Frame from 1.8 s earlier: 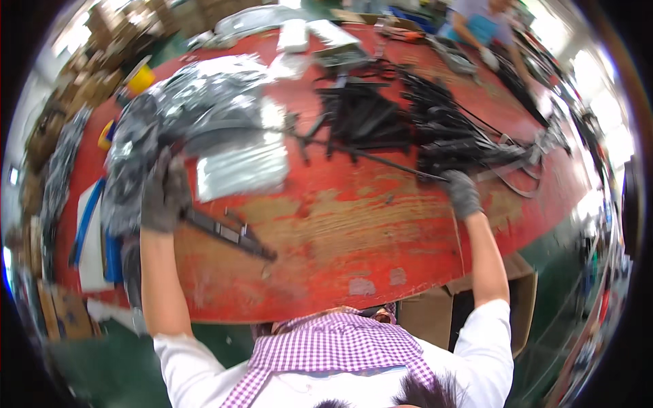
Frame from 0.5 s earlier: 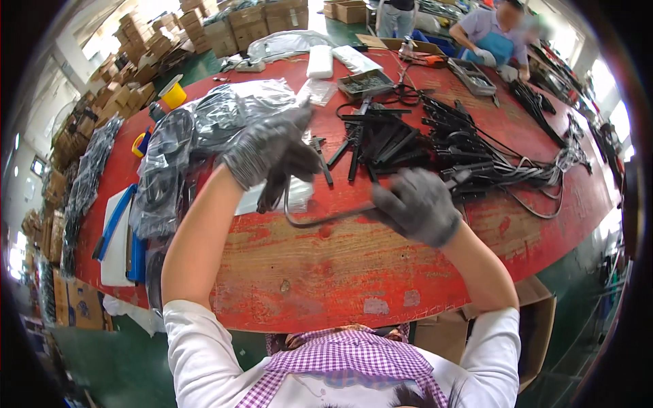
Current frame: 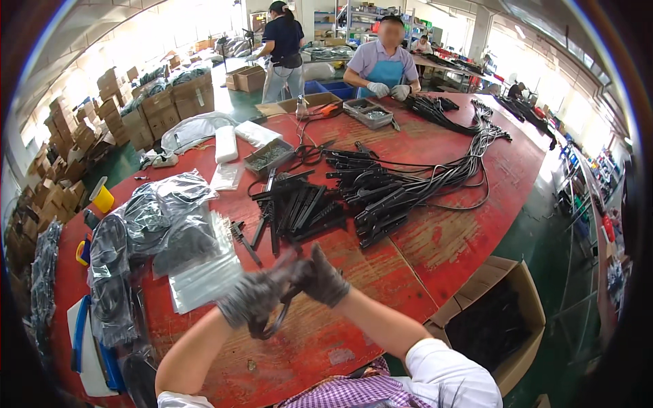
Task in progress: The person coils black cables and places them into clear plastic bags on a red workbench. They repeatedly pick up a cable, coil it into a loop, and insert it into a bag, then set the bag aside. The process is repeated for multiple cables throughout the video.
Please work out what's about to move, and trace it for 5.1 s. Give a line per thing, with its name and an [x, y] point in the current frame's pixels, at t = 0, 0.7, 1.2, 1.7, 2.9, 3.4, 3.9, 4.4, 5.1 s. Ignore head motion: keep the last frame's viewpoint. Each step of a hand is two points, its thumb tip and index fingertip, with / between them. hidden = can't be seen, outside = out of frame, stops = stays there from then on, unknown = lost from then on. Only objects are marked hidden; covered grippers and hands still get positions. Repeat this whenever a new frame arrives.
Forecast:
black cable with electrode holder: [278, 304] [284, 335] [286, 334] [285, 341] [279, 351] stops
black wire brush hammer: [246, 243] [246, 243] [246, 243] [246, 243] [284, 342] [280, 350] stops
left hand: [286, 287]/[285, 286] [304, 354]/[292, 343] [257, 325]/[256, 315] [260, 341]/[254, 326] [252, 356]/[245, 345] [250, 358]/[243, 347] [235, 319]/[232, 312] [204, 302]/[200, 292] [199, 301]/[192, 292]
right hand: [315, 252]/[290, 269] [306, 315]/[302, 300] [305, 310]/[301, 298] [301, 317]/[295, 304] [299, 370]/[292, 343] [288, 321]/[289, 308] [219, 293]/[216, 289] [223, 286]/[222, 280] [222, 279]/[226, 273]

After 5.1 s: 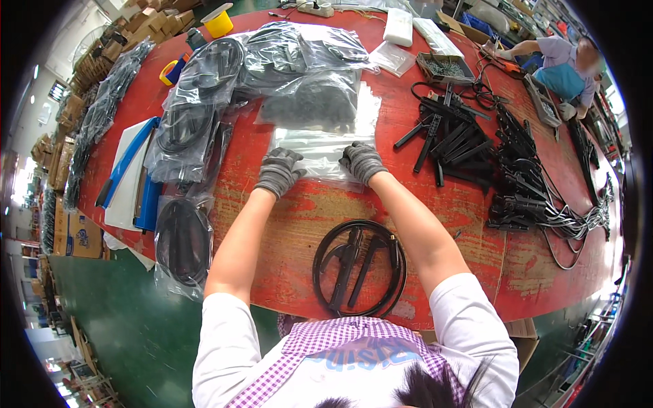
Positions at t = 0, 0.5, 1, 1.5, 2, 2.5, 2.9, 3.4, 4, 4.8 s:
black cable with electrode holder: [359, 269] [359, 269] [359, 269] [359, 269] [359, 269] [359, 269] [359, 269] [359, 269] [359, 269] [353, 247]
black wire brush hammer: [362, 272] [362, 272] [362, 272] [362, 272] [362, 272] [362, 272] [362, 272] [362, 272] [362, 272] [361, 252]
clear plastic bag: [321, 153] [326, 154] [324, 147] [320, 146] [326, 156] [327, 154] [339, 152] [371, 174] [356, 251] [361, 260]
left hand: [303, 171]/[299, 157] [322, 164]/[318, 149] [309, 169]/[306, 168] [322, 188]/[321, 177] [304, 176]/[303, 169] [329, 176]/[327, 168] [326, 184]/[330, 176] [322, 199]/[332, 183] [304, 302]/[301, 295] [258, 178]/[267, 171]
right hand: [341, 161]/[348, 156] [346, 143]/[354, 144] [338, 175]/[345, 158] [341, 173]/[346, 170] [353, 155]/[355, 154] [360, 158]/[369, 156] [368, 175]/[369, 164] [410, 220]/[407, 203] [383, 319]/[375, 303] [460, 167]/[444, 160]

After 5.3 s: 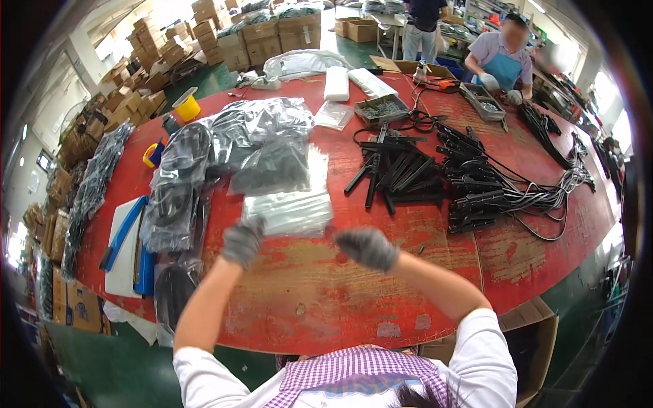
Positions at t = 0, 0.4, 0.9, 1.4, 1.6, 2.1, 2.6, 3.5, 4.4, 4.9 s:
black cable with electrode holder: hidden hidden hidden [479, 226] [480, 221] [479, 270] [395, 295] [337, 256] [339, 243] [345, 249]
left hand: [253, 225]/[252, 222] [347, 318]/[346, 314] [351, 318]/[349, 317] [354, 318]/[350, 317] [354, 320]/[352, 319] [354, 302]/[352, 299] [367, 308]/[368, 312] [357, 213]/[355, 218] [333, 199]/[343, 208] [347, 211]/[338, 238]
right hand: [341, 247]/[337, 239] [390, 309]/[390, 302] [447, 245]/[446, 243] [482, 219]/[480, 212] [484, 226]/[482, 217] [474, 272]/[478, 272] [294, 343]/[291, 330] [342, 253]/[352, 234] [340, 215]/[351, 202] [390, 206]/[407, 209]

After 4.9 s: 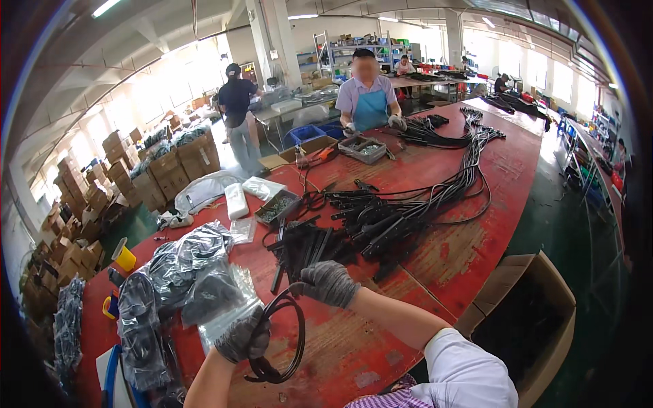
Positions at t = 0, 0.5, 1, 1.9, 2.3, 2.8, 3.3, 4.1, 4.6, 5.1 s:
black cable with electrode holder: [276, 337] [313, 355] [315, 364] [319, 379] [317, 375] [319, 376] [315, 384] [306, 381] stops
black wire brush hammer: hidden [314, 281] [314, 281] [314, 281] [312, 279] [324, 373] [309, 382] stops
left hand: [260, 310]/[265, 331] [346, 387]/[329, 385] [289, 362]/[264, 349] [309, 383]/[284, 368] [308, 380]/[284, 364] [310, 381]/[285, 365] [308, 389]/[284, 373] [260, 351]/[260, 349] [231, 344]/[237, 341] [234, 344]/[239, 345]
right hand: [295, 291]/[314, 285] [329, 327]/[328, 330] [336, 346]/[328, 333] [319, 277]/[315, 273] [295, 294]/[308, 290] [340, 386]/[352, 382] [316, 364]/[325, 360] [247, 328]/[252, 324] [238, 331]/[244, 326] [256, 340]/[256, 338]

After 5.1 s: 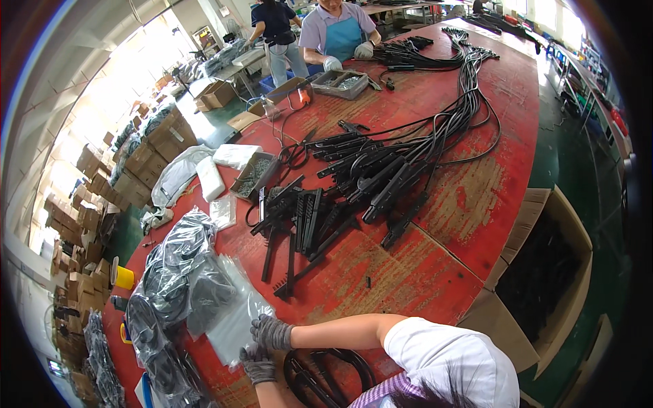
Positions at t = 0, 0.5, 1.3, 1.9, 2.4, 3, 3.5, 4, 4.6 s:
black cable with electrode holder: [326, 379] [326, 379] [326, 379] [326, 379] [326, 379] outside outside outside outside
black wire brush hammer: [331, 379] [331, 379] [331, 379] [331, 379] [331, 379] outside outside hidden hidden
clear plastic bag: [240, 324] [246, 331] [244, 345] [255, 328] [320, 337] outside outside outside outside
left hand: [242, 348]/[248, 347] [250, 347]/[262, 351] [263, 375]/[258, 374] [252, 358]/[249, 354] [308, 388]/[305, 373] outside outside [277, 394]/[274, 391] [335, 370]/[334, 366]
right hand: [262, 340]/[262, 338] [272, 328]/[275, 325] [266, 339]/[267, 337] [282, 310]/[281, 306] [383, 363]/[366, 353] [334, 387]/[307, 395] outside [334, 377]/[331, 375] [406, 207]/[404, 201]

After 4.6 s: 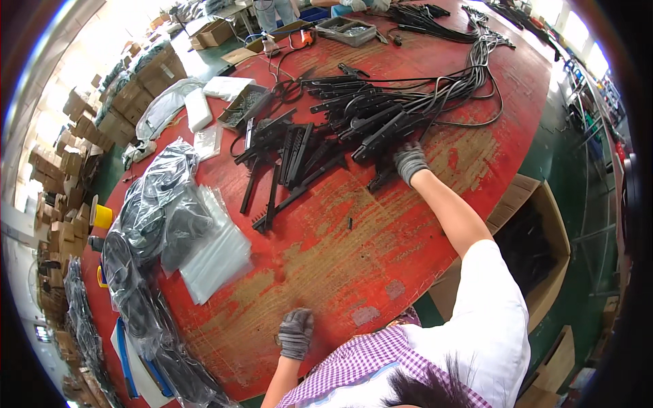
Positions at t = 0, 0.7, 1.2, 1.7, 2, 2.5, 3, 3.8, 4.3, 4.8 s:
black cable with electrode holder: [400, 166] [332, 284] [287, 294] [219, 331] [222, 339] [264, 320] [289, 315] [303, 323] stops
black wire brush hammer: [289, 200] [289, 200] [289, 200] [289, 200] [289, 200] [289, 200] [289, 200] [289, 200] [257, 205] [243, 221]
black wire brush hammer: [272, 197] [272, 197] [272, 197] [272, 197] [272, 197] [272, 197] [272, 197] [272, 197] [272, 226] [265, 244]
left hand: [310, 317]/[309, 312] [314, 300]/[319, 311] [184, 319]/[185, 324] [152, 349]/[165, 363] [166, 317]/[188, 324] [266, 325]/[253, 304] [311, 318]/[296, 315] [297, 327]/[266, 319] stops
right hand: [399, 159]/[397, 153] [307, 366]/[297, 358] [358, 283]/[366, 276] [385, 183]/[388, 176] [337, 302]/[343, 295] [273, 238]/[251, 269] [305, 287]/[288, 274] [308, 279]/[298, 271] [282, 201]/[271, 195] [251, 218]/[251, 209]

